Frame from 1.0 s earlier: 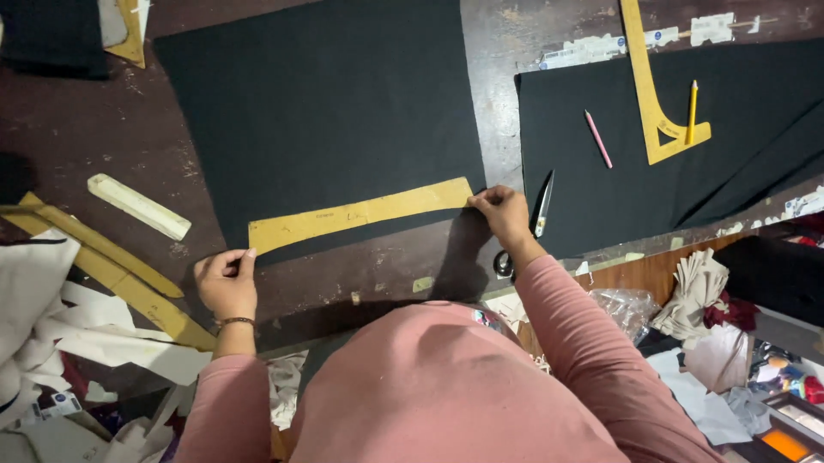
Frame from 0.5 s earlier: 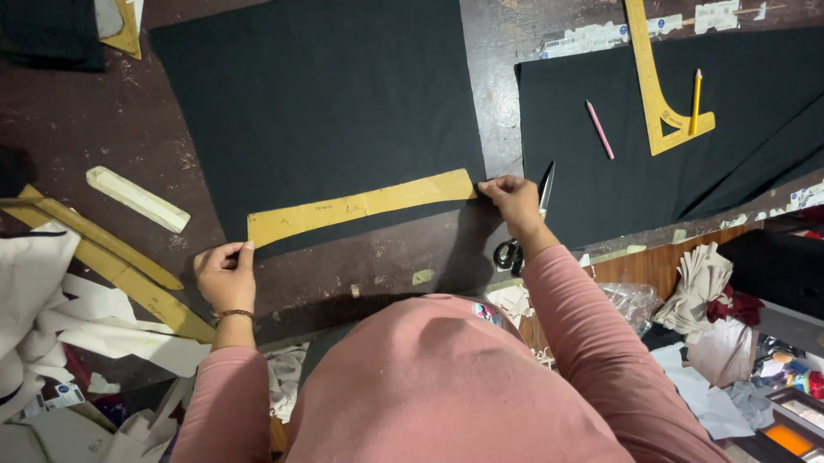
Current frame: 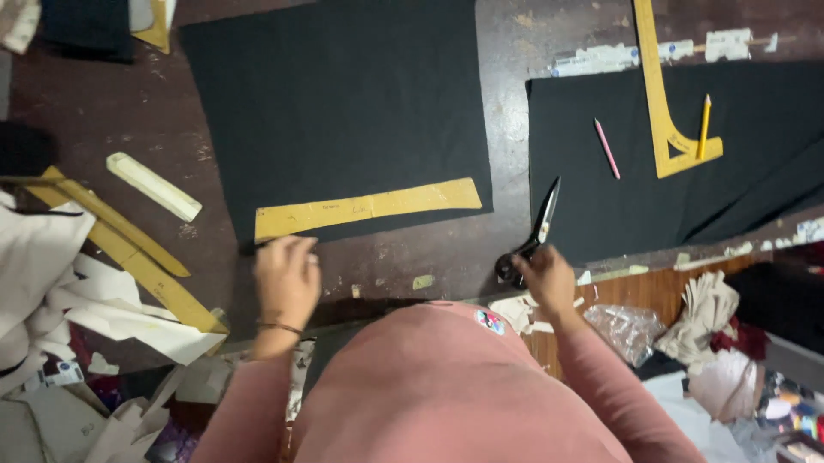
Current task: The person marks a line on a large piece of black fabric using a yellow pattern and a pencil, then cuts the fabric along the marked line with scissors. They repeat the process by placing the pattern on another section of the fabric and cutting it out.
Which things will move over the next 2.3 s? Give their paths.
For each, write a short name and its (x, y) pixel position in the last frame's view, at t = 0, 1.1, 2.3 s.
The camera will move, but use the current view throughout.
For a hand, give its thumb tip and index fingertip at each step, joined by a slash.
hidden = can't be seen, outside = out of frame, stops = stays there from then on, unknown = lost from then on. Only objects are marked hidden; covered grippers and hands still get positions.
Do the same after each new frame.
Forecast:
black-handled scissors: (536, 237) (562, 168) (534, 142)
left hand: (308, 256)/(312, 239) (415, 253)/(403, 223) (416, 247)/(404, 222)
right hand: (514, 258)/(533, 260) (579, 197)/(584, 185) (552, 172)/(561, 152)

